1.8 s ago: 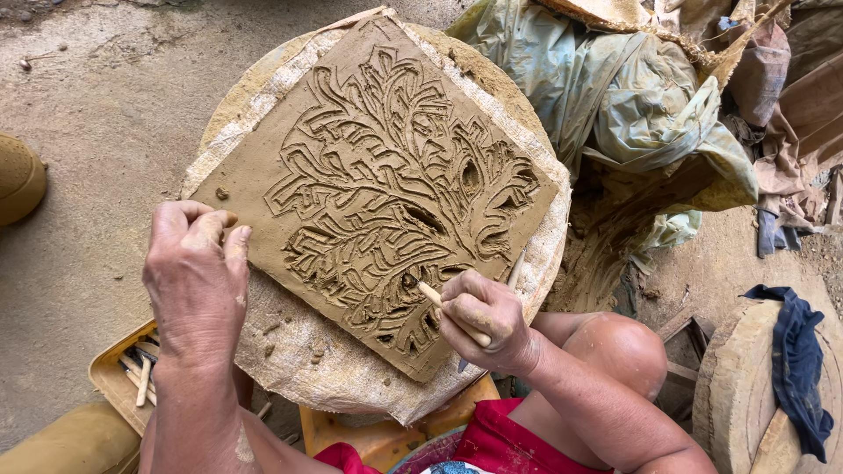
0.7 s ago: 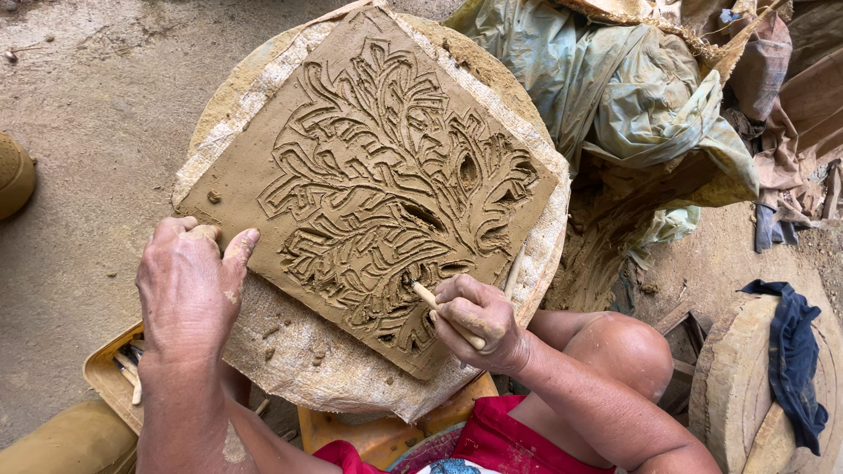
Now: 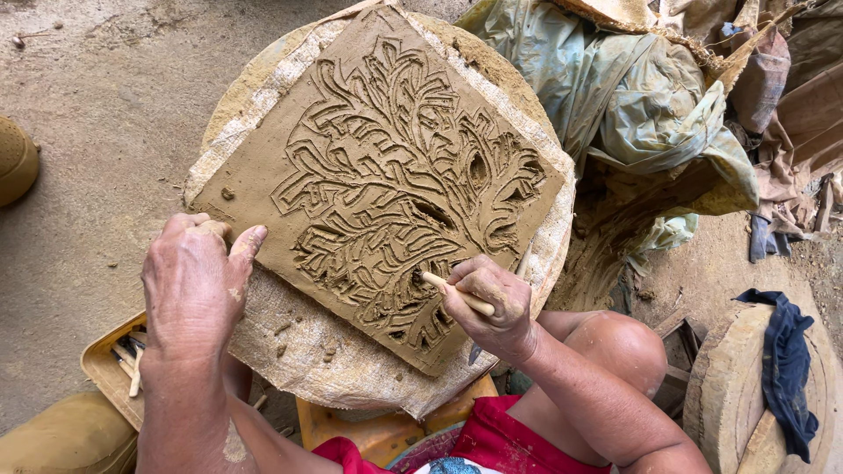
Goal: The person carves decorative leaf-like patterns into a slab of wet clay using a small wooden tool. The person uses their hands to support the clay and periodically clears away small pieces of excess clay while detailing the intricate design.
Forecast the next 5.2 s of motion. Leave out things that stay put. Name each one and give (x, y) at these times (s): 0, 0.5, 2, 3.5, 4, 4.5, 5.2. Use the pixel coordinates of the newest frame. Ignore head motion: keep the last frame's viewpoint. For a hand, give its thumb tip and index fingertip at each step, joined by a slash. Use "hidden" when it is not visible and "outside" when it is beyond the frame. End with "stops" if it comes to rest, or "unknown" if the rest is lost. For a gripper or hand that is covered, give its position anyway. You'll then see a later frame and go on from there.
wooden carving tool with small metal tip: (456, 292) (453, 293) (476, 283) (470, 304) (490, 268) (474, 279) (467, 288)
left hand: (258, 238)/(229, 249) (266, 249)/(226, 257) (418, 282)/(417, 255) (393, 287)/(391, 252) (156, 233)/(170, 207) (249, 268)/(205, 290) (237, 247)/(207, 259)
right hand: (443, 285)/(459, 295) (442, 284)/(465, 296) (477, 279)/(489, 280) (459, 300)/(475, 305) (494, 269)/(503, 263) (461, 284)/(471, 279) (449, 291)/(465, 289)

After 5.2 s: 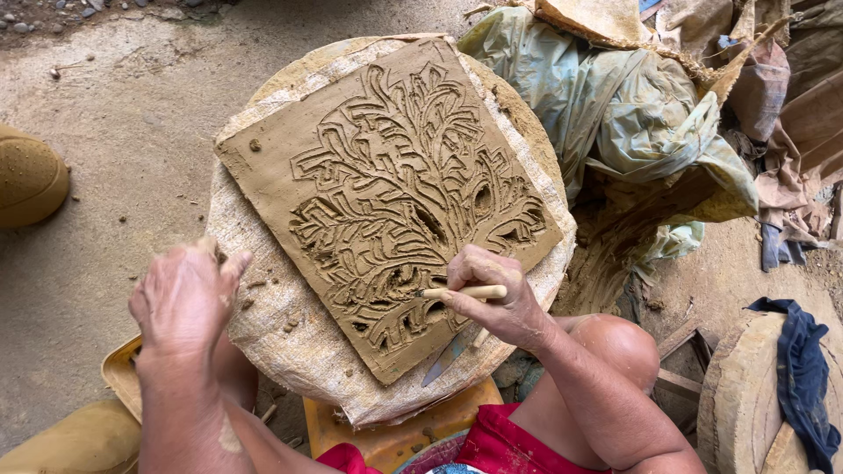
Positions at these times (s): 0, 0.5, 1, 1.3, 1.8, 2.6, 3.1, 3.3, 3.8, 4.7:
wooden carving tool with small metal tip: (461, 292) (467, 291) (454, 286) (438, 297) (432, 286) (421, 271) (409, 286) (404, 296) (412, 319) (444, 299)
left hand: (241, 258)/(214, 271) (258, 246)/(213, 220) (224, 233)/(213, 249) (266, 252)/(229, 237) (264, 258)/(226, 225) (252, 251)/(210, 210) (261, 253)/(219, 216) (262, 253)/(221, 217) (260, 252)/(222, 220) (251, 247)/(207, 216)
right hand: (443, 295)/(459, 292) (448, 295)/(463, 292) (434, 289)/(443, 286) (419, 300)/(434, 297) (413, 284)/(429, 285) (403, 275)/(406, 249) (389, 290)/(398, 286) (386, 298)/(395, 294) (395, 321)/(402, 318) (426, 298)/(434, 295)

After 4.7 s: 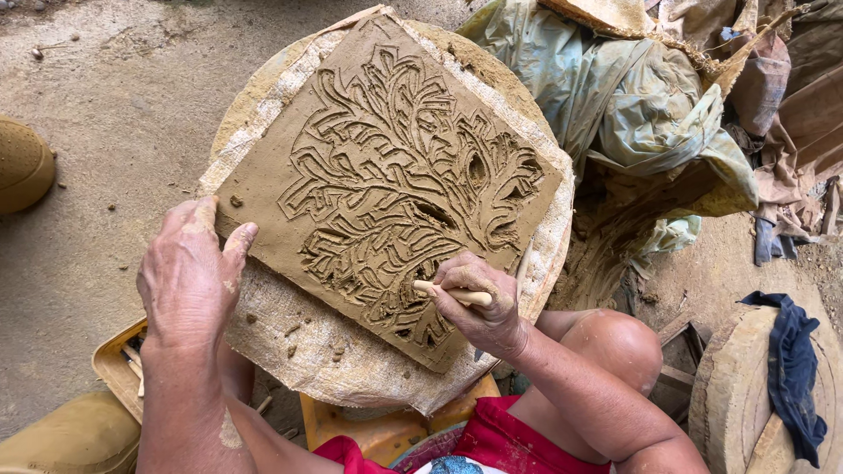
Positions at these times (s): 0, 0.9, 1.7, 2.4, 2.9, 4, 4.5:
wooden carving tool with small metal tip: (450, 292) (447, 289) (475, 267) (498, 274) (449, 298) stops
left hand: (253, 234)/(208, 201) (256, 239)/(214, 212) (332, 230)/(318, 206) (313, 212)/(317, 200) (256, 235)/(209, 202) (259, 235)/(216, 199) (274, 249)/(223, 219)
right hand: (432, 291)/(441, 288) (424, 288)/(445, 295) (467, 271)/(467, 265) (477, 270)/(475, 278) (429, 294)/(433, 291) (417, 294)/(429, 295) (422, 293)/(436, 296)

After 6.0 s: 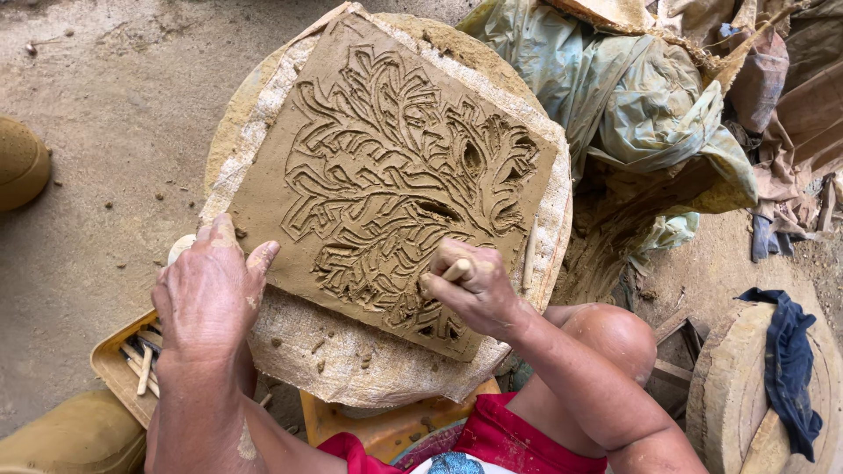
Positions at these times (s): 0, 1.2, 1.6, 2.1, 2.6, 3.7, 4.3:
carved clay slab: (390, 188) (390, 186) (391, 190) (391, 190) (391, 190) (385, 185) (358, 174)
round turntable covered with woven sack: (387, 209) (388, 209) (392, 214) (392, 214) (392, 214) (381, 207) (364, 204)
wooden carving tool with small metal tip: (448, 276) (443, 259) (471, 239) (481, 248) (476, 276) (500, 282) (488, 372)
left hand: (274, 246)/(226, 235) (272, 250)/(228, 247) (318, 230)/(316, 221) (409, 262)/(409, 256) (166, 230)/(92, 166) (243, 219)/(187, 177) (309, 313)/(260, 270)
right hand: (425, 270)/(442, 286) (423, 249)/(439, 263) (460, 225)/(465, 236) (490, 249)/(477, 241) (460, 277)/(468, 281) (487, 293)/(484, 282) (494, 384)/(491, 353)

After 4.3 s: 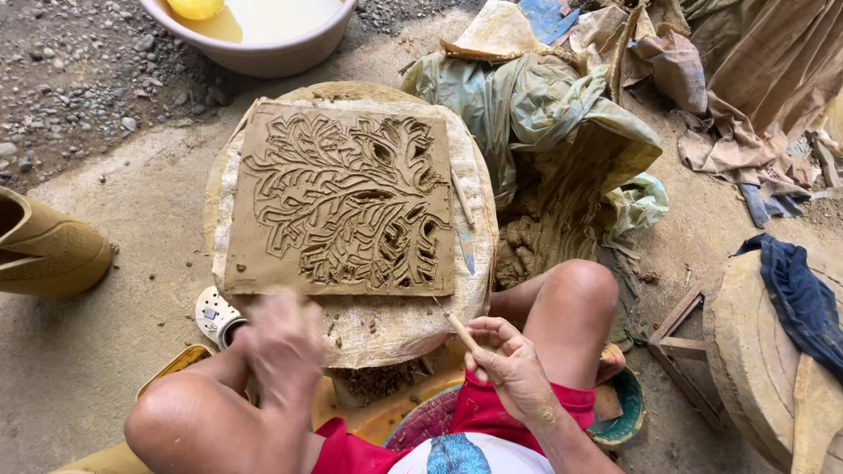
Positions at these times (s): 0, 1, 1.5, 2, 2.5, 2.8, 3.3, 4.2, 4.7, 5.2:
carved clay slab: (342, 201) (351, 221) (355, 215) (355, 215) (355, 215) (355, 215) (355, 215) (355, 219) (361, 230) (356, 219)
round turntable covered with woven sack: (350, 224) (356, 235) (359, 229) (359, 229) (359, 229) (359, 229) (359, 229) (362, 237) (368, 252) (361, 240)
wooden carving tool with small metal tip: (469, 341) (456, 252) (439, 264) (429, 274) (434, 251) (493, 209) (424, 210) (386, 214) stops
wooden-handled knife: (466, 216) (466, 216) (466, 216) (466, 216) (466, 216) (466, 216) (472, 213) (480, 207) (439, 378) (451, 268)
left hand: (318, 316)/(276, 280) (397, 394)/(378, 352) (395, 390)/(376, 352) (393, 389)/(374, 351) (394, 392)/(376, 350) (398, 400)/(370, 351) (399, 405)/(371, 358) (372, 391)/(358, 354) (408, 399)/(413, 377) (394, 387)/(371, 355)
right hand: (475, 350)/(469, 326) (452, 261)/(444, 247) (412, 270)/(428, 268) (410, 280)/(420, 281) (412, 250)/(429, 262) (476, 219)/(493, 194) (413, 222)/(413, 209) (479, 208)/(480, 209) (457, 374)/(451, 362) (430, 275)/(427, 278)

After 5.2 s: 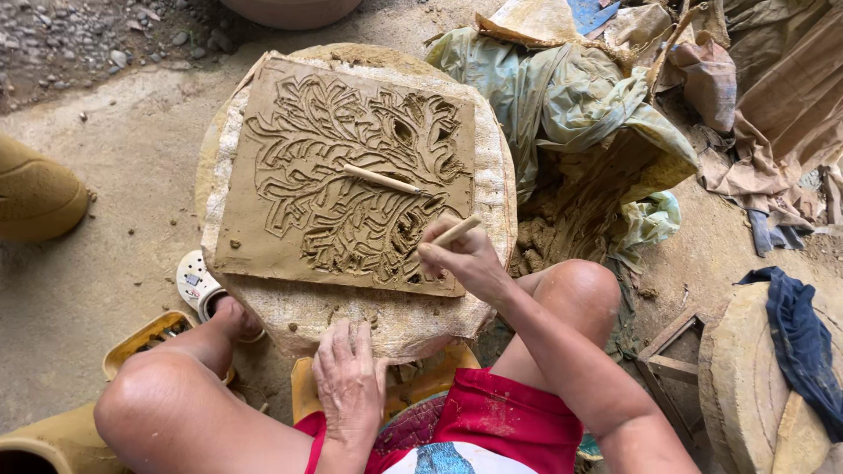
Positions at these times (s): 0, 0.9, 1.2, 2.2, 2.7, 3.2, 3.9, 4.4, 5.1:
wooden-handled knife: (450, 236) (397, 235) (393, 239) (387, 240) (406, 232) (409, 316) (430, 254) (406, 251) (402, 253)
left hand: (383, 358)/(361, 324) (356, 343)/(359, 322) (357, 342)/(359, 321) (355, 344)/(358, 320) (372, 347)/(358, 323) (394, 341)/(386, 332) (385, 337)/(377, 332) (380, 340)/(372, 322) (382, 341)/(376, 324)
right hand: (426, 245)/(423, 248) (375, 239)/(399, 242) (374, 242)/(397, 242) (374, 246)/(391, 243) (388, 235)/(400, 248) (398, 350)/(389, 333) (403, 254)/(407, 266) (389, 251)/(399, 259) (388, 254)/(399, 258)

